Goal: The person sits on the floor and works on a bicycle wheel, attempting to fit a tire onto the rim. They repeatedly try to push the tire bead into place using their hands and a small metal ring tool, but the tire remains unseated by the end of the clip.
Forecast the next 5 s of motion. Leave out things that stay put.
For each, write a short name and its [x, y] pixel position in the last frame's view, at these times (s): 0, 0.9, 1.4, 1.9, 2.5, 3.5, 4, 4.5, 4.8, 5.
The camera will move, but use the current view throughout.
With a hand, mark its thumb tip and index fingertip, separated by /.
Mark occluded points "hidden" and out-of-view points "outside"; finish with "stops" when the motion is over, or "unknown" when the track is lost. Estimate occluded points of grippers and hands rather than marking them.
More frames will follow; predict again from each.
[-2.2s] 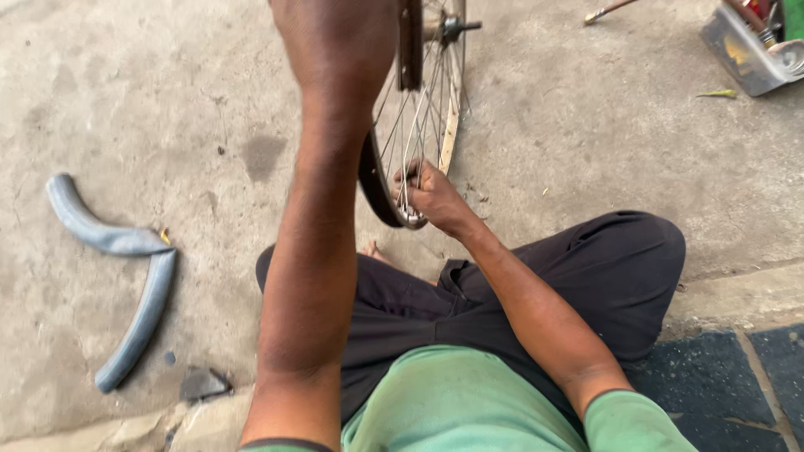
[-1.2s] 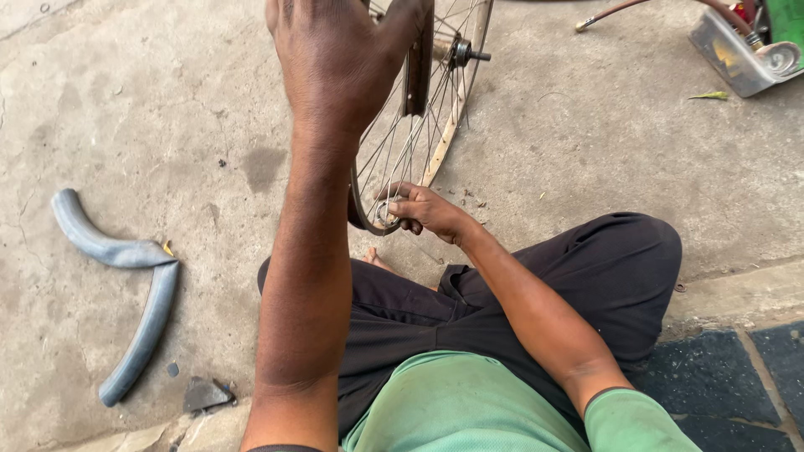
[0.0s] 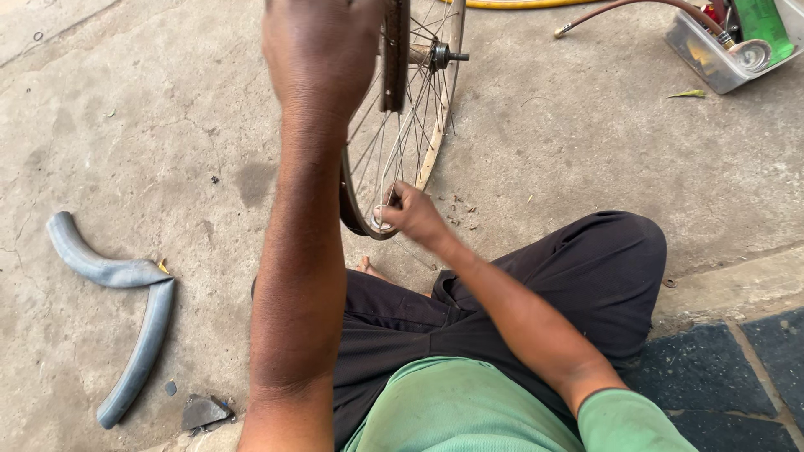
small metal ring spoke wrench: [381, 216] [385, 217] [383, 220] [387, 213] [390, 223] [400, 228] [392, 220] stops
left hand: outside outside/[368, 14] outside/[367, 17] outside/[367, 16] outside/[381, 17] outside outside outside outside outside
right hand: [374, 214]/[382, 208] [388, 219]/[378, 208] [386, 205]/[377, 210] [391, 200]/[382, 200] [384, 202]/[379, 191] [387, 207]/[389, 202] [400, 218]/[387, 207] [384, 213]/[384, 210] [386, 214]/[394, 221] [379, 211]/[385, 215]

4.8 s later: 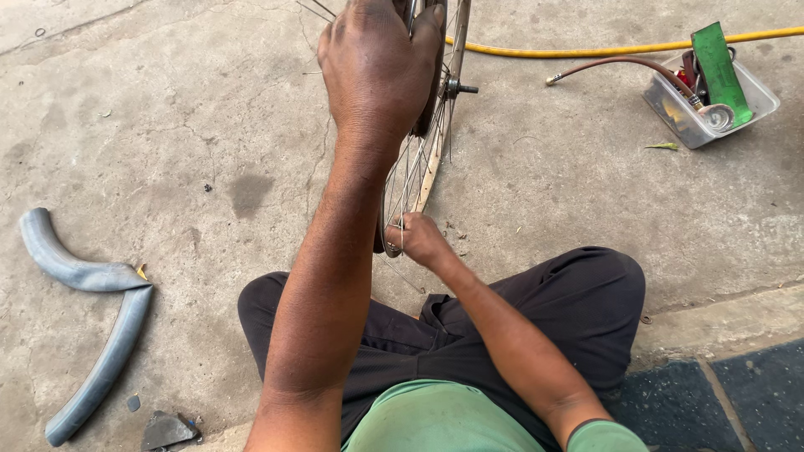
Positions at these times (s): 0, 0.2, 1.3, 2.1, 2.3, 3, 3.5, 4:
spoked bicycle wheel: [422, 123] [421, 123] [425, 125] [431, 135] [437, 124] [438, 131] [422, 126] [424, 129]
small metal ring spoke wrench: [394, 234] [394, 233] [396, 237] [416, 242] [415, 241] [410, 240] [406, 238] [397, 242]
left hand: [434, 14]/[406, 15] [433, 12]/[407, 17] [433, 9]/[411, 18] [456, 11]/outside [458, 8]/outside [458, 9]/outside [430, 8]/[414, 13] [435, 7]/[421, 22]
right hand: [388, 232]/[394, 239] [383, 227]/[388, 233] [396, 229]/[393, 225] [405, 221]/[401, 212] [410, 228]/[400, 217] [383, 226]/[393, 227] [394, 234]/[402, 214] [390, 231]/[399, 233]

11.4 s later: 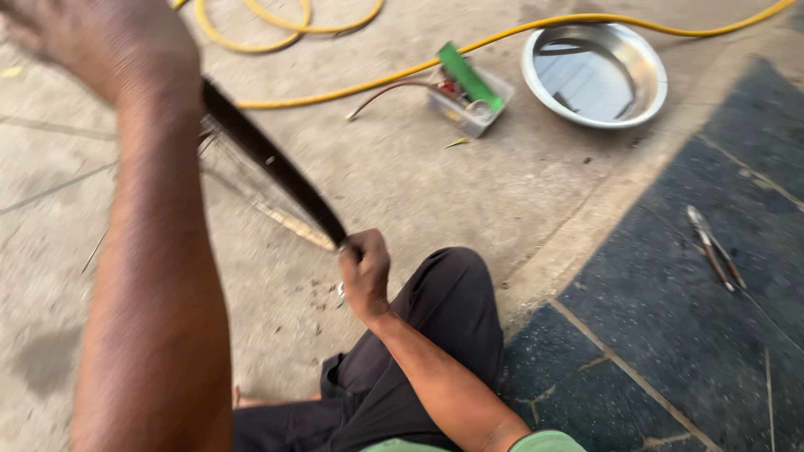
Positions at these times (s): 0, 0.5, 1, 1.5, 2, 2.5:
spoked bicycle wheel: [232, 157] [233, 135] [237, 128] [240, 132] [231, 135] [227, 134]
small metal ring spoke wrench: [342, 290] [350, 277] [353, 276] [356, 274] [359, 277] hidden
right hand: [347, 244]/[350, 244] [345, 227]/[348, 234] [348, 229]/[351, 229] stops

